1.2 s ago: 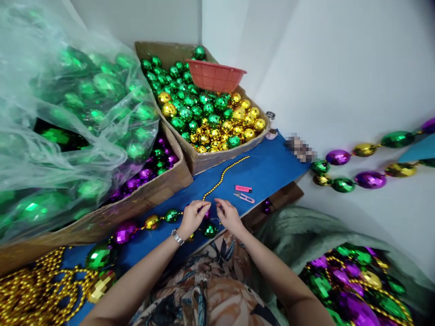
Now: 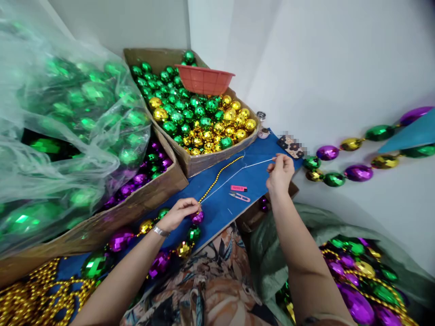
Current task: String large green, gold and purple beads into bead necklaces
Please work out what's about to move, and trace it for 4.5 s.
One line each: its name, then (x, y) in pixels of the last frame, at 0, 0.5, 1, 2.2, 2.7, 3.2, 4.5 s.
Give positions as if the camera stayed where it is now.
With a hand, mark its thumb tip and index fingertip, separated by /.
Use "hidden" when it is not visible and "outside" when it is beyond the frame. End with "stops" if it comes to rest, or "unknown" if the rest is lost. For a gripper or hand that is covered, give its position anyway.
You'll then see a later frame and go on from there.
green, gold and purple bead necklace: (151, 243) (151, 243) (150, 243) (140, 248) (138, 251) (136, 254) (144, 244)
long needle with white thread: (243, 168) (237, 178) hidden (192, 172) hidden hidden (194, 224)
left hand: (200, 207)/(200, 211) (196, 193)/(196, 195) (190, 188)/(188, 189) (180, 216)/(187, 214) unknown
right hand: (280, 153)/(277, 156) (279, 161)/(275, 164) (235, 183)/(233, 184) (223, 143)/(223, 140) (92, 265)/(93, 261) (147, 224)/(140, 222) (202, 217)/(199, 213)

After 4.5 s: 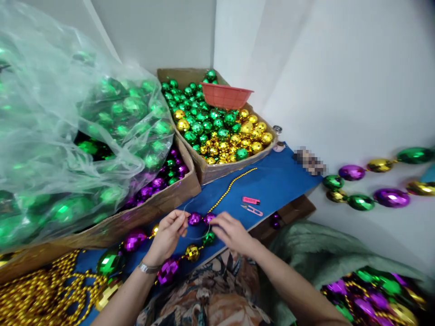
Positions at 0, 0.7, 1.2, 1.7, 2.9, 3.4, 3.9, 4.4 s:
green, gold and purple bead necklace: (160, 246) (188, 227) (196, 228) (207, 229) (144, 269) (143, 268) (142, 271) (130, 288)
long needle with white thread: (206, 233) (256, 187) (251, 184) stops
left hand: (186, 214)/(188, 216) (192, 224)/(189, 224) unknown
right hand: (215, 226)/(211, 222) (254, 175)/(257, 173) (254, 165)/(257, 165) (246, 170)/(236, 161) (182, 197)/(182, 195) (189, 222)/(193, 213) (201, 211)/(195, 206) (204, 183)/(204, 195)

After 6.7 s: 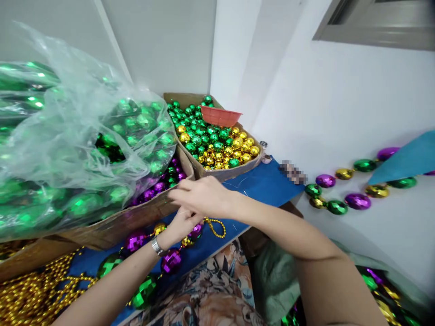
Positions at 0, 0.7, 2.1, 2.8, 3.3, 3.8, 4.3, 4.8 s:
green, gold and purple bead necklace: (158, 254) (160, 248) (160, 249) (158, 250) (158, 247) (162, 243) (155, 238) (160, 226)
left hand: (206, 210)/(206, 209) (200, 214)/(207, 208) (196, 217)/(206, 213) (179, 217)/(178, 224) (181, 209)/(184, 215) (181, 196)/(184, 200) (172, 164)/(172, 170) unknown
right hand: (180, 204)/(174, 201) (209, 203)/(202, 205) (199, 210)/(196, 218) (205, 207)/(208, 213) (216, 194)/(216, 200) (201, 206)/(196, 201) (195, 177)/(212, 180) (178, 154)/(206, 156)

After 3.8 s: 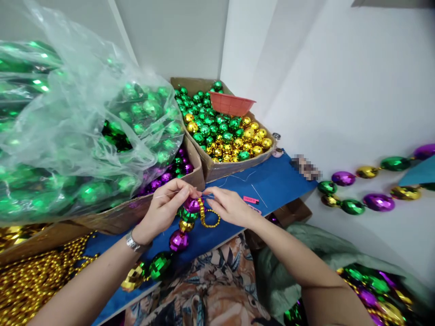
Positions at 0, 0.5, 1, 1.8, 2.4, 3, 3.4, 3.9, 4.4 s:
green, gold and purple bead necklace: (170, 237) (164, 237) (169, 225) (181, 228) (185, 226) (184, 227) (185, 228) stops
left hand: (190, 190)/(193, 194) (184, 156)/(183, 164) unknown
right hand: (210, 201)/(204, 194) (206, 171)/(224, 174) (189, 143)/(221, 147) (202, 189)/(221, 180) (213, 173)/(220, 182) (204, 187)/(203, 187) (207, 181)/(208, 183) (213, 217)/(207, 206) (205, 213)/(201, 208)

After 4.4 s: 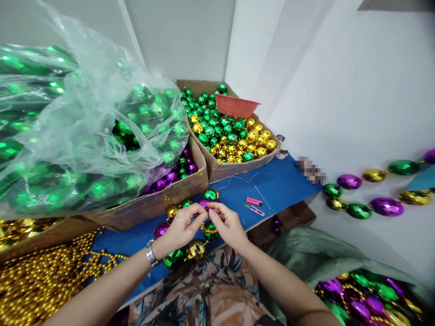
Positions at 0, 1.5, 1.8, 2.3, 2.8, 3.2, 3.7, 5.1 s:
left hand: (207, 214)/(207, 221) (196, 215)/(196, 216) (195, 214)/(197, 215) (192, 218)/(192, 222) (199, 218)/(202, 213) (175, 217)/(174, 228) (176, 204)/(174, 215) (192, 208)/(194, 211)
right hand: (210, 212)/(205, 207) (206, 207)/(205, 212) (204, 208)/(203, 213) (201, 207)/(201, 204) (203, 208)/(204, 214) (219, 199)/(220, 206) (221, 192)/(225, 201) (198, 208)/(196, 210)

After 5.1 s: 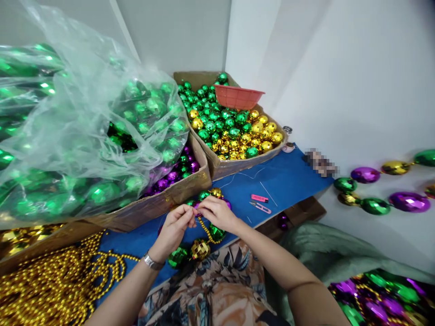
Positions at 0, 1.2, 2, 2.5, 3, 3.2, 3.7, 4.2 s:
left hand: (193, 210)/(196, 213) (190, 211)/(194, 213) (182, 211)/(181, 219) (187, 217)/(184, 227) (194, 213)/(197, 220) (203, 216)/(205, 213) (212, 228)/(221, 207) (214, 221)/(221, 211)
right hand: (200, 209)/(198, 211) (197, 218)/(201, 217) (224, 192)/(225, 196) (217, 196)/(221, 201) (200, 222)/(199, 225) (206, 217)/(205, 224) (228, 186)/(225, 195) (252, 204)/(251, 202)

